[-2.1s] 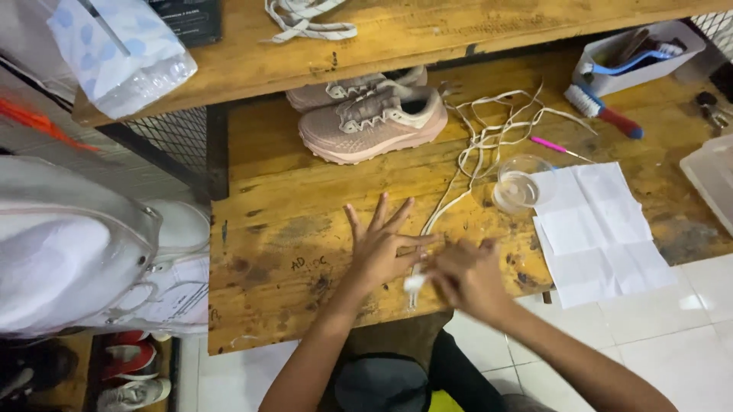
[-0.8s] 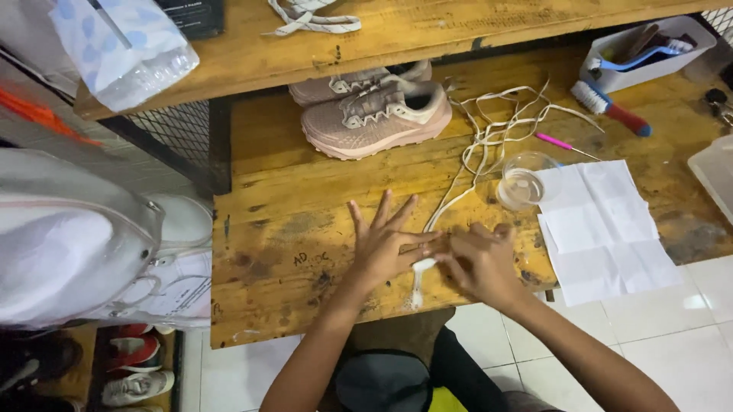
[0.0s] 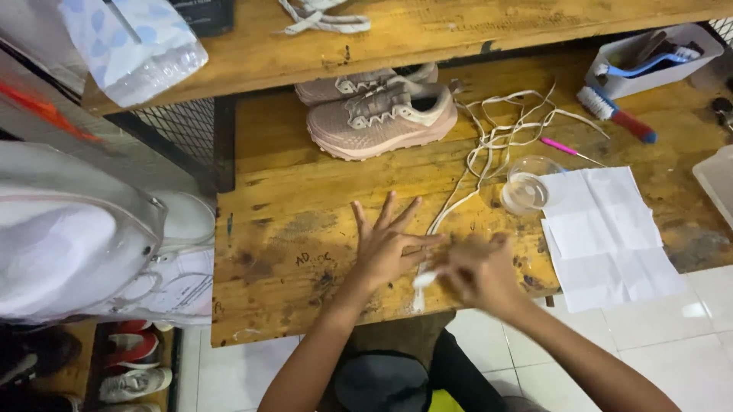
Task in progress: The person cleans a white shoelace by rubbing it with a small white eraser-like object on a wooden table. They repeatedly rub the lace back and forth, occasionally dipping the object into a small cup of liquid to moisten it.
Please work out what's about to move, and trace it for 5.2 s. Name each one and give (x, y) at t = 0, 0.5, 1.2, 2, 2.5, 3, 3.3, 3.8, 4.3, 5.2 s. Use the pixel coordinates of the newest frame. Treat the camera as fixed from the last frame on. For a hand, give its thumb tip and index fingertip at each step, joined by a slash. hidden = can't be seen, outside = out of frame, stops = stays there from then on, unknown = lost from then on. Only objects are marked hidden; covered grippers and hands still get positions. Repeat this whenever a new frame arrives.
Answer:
small white-headed toothbrush: (429, 277) (418, 302) (436, 267) (423, 282) (435, 264) (441, 246) (429, 274) (416, 295) (423, 267) (456, 244)
left hand: (436, 261)/(438, 244) (435, 259)/(440, 241) (436, 261)/(438, 246) (436, 258)/(440, 242) (435, 253)/(437, 243) (431, 259)/(433, 209) (425, 251)/(433, 244) (429, 248)/(434, 242) (431, 251)/(433, 242) (425, 241)/(432, 216)
right hand: (439, 270)/(436, 271) (428, 294)/(430, 292) (446, 263)/(447, 258) (433, 278)/(441, 277) (445, 260)/(456, 246) (454, 245)/(463, 245) (434, 272)/(449, 268) (428, 280)/(429, 283) (429, 262)/(435, 260) (472, 245)/(481, 250)

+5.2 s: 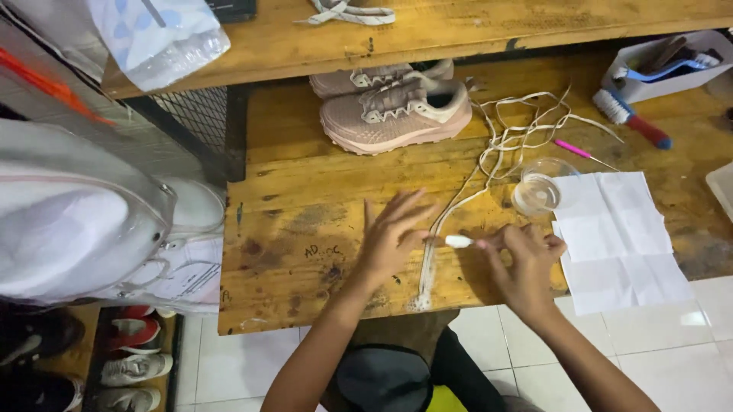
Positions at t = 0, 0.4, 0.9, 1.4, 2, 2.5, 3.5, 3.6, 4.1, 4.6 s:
white shoelace: (473, 188) (474, 186) (466, 174) (463, 175) (459, 173) (461, 174) stops
small white-headed toothbrush: (464, 241) (457, 243) (441, 249) (431, 240) (432, 232) (427, 254) (433, 236) (429, 273) (430, 251) (433, 233)
left hand: (432, 238)/(440, 214) (435, 279)/(447, 229) (427, 290)/(436, 229) (422, 300)/(435, 220) stops
right hand: (480, 244)/(489, 248) (468, 243)/(483, 242) (449, 249)/(461, 238) (442, 234)/(442, 232) (444, 225)/(448, 228) (444, 245)/(442, 245) (449, 234)/(447, 234) (439, 265)/(442, 264) (454, 244)/(443, 248) (446, 230)/(448, 227)

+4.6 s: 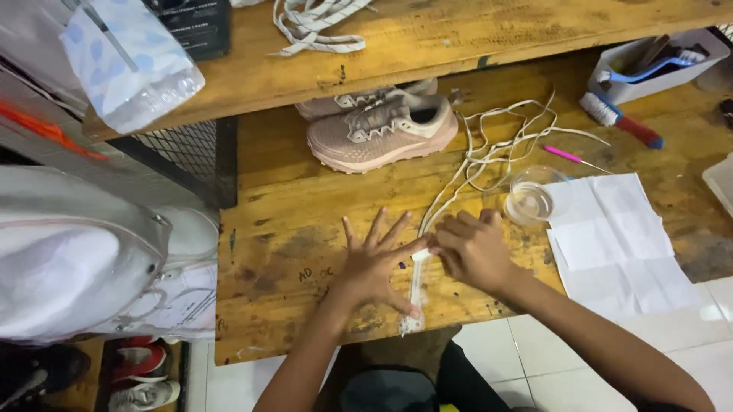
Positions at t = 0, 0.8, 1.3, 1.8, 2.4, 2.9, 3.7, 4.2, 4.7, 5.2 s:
small white-headed toothbrush: (425, 254) (416, 278) (416, 291) (425, 250) (428, 279) (423, 294) (539, 202) (508, 211) (427, 249) (430, 246)
left hand: (413, 328)/(428, 242) (411, 328)/(427, 242) (410, 331)/(426, 243) (409, 326)/(425, 236) (421, 247)/(430, 236) (423, 269)/(423, 250) (428, 303)/(439, 230) (421, 308)/(434, 228) (417, 311)/(427, 228) (417, 311)/(432, 234)
right hand: (438, 250)/(439, 247) (440, 275)/(430, 272) (445, 289)/(433, 288) (437, 247)/(438, 244) (436, 276)/(448, 275) (431, 292)/(443, 291) (557, 203)/(543, 198) (536, 221)/(540, 221) (435, 246)/(448, 242) (436, 243)/(445, 236)

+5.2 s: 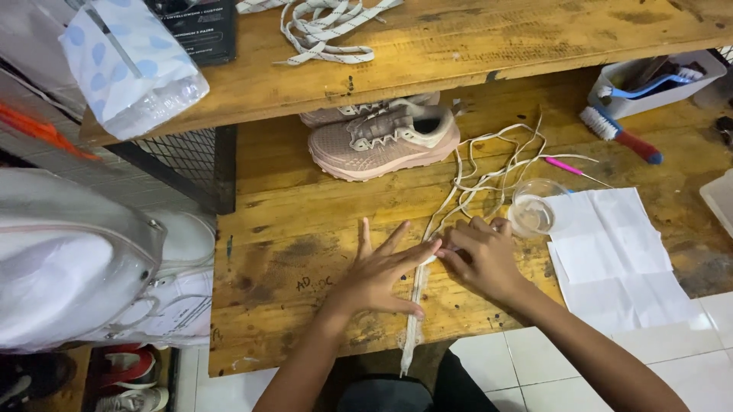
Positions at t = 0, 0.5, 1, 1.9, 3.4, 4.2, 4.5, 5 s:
small white-headed toothbrush: (433, 257) (427, 271) (424, 260) (425, 266) (422, 283) (419, 299) (417, 292) (427, 258)
left hand: (420, 324)/(435, 245) (418, 337)/(433, 235) stops
right hand: (440, 255)/(448, 248) (445, 263)/(441, 258) (437, 258)/(426, 260) (447, 273)/(435, 275) (441, 283)/(433, 288) (449, 268)/(433, 266) (446, 275)/(432, 267) (446, 258)/(432, 261)

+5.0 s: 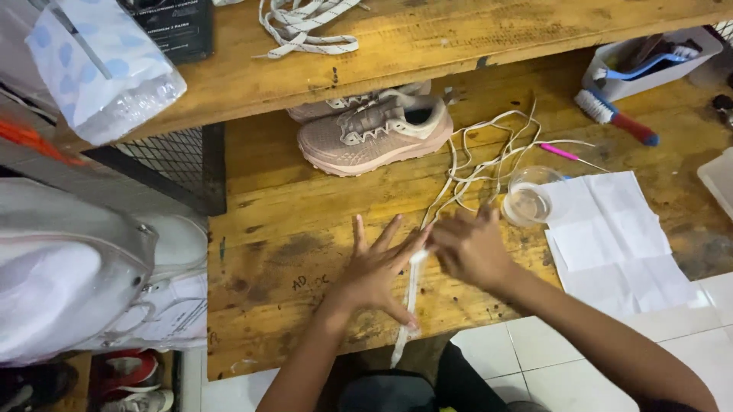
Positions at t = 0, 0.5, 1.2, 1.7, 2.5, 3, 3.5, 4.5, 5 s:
white shoelace: (442, 199) (441, 202) (442, 200) (446, 210) (436, 224) (436, 228) (438, 228) (439, 224) (437, 219)
small white-headed toothbrush: (423, 254) (414, 303) (419, 263) (423, 274) (427, 293) (424, 307) (548, 218) (517, 205) (432, 262)
left hand: (415, 337)/(428, 229) (411, 338)/(426, 230) (414, 342)/(425, 231) (414, 330)/(423, 222) (417, 266)/(434, 231) (421, 267)/(436, 238) (433, 286)/(447, 260) (428, 311)/(439, 238) (423, 318)/(430, 228)
right hand: (442, 254)/(428, 257) (430, 291)/(423, 283) (439, 268)/(424, 264) (434, 269)/(439, 267) (434, 297)/(452, 299) (433, 304)/(438, 299) (562, 222)/(570, 241) (536, 205)/(555, 206) (443, 263)/(455, 253)

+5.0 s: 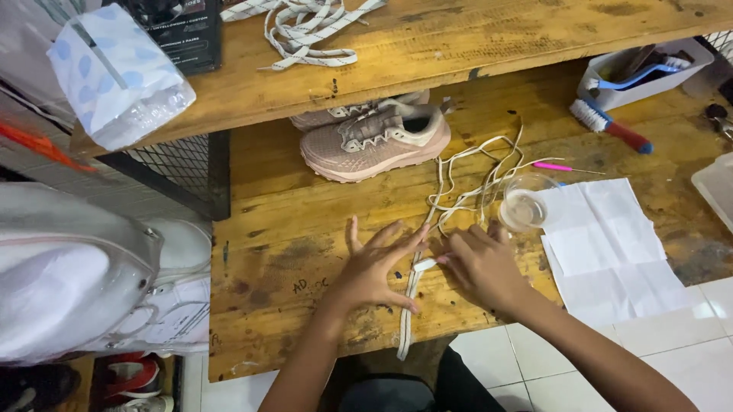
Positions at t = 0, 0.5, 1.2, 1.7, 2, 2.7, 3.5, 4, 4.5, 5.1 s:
small white-headed toothbrush: (429, 263) (419, 273) (424, 255) (422, 259) (421, 259) (420, 258) (419, 273) (416, 298) (422, 258) (422, 254)
left hand: (420, 319)/(427, 230) (414, 325)/(419, 225) (414, 331)/(421, 229) (412, 331)/(420, 228) (410, 329)/(420, 228) (410, 334)/(419, 229) (412, 333)/(421, 229) (410, 335)/(422, 230) (407, 340)/(425, 232) (405, 339)/(423, 230)
right hand: (440, 264)/(451, 255) (444, 268)/(428, 263) (441, 252)/(436, 248) (439, 253)/(426, 250) (442, 251)/(429, 250) (442, 254)/(428, 249) (441, 265)/(429, 265) (438, 281)/(429, 293) (435, 250)/(434, 252) (437, 251)/(434, 249)

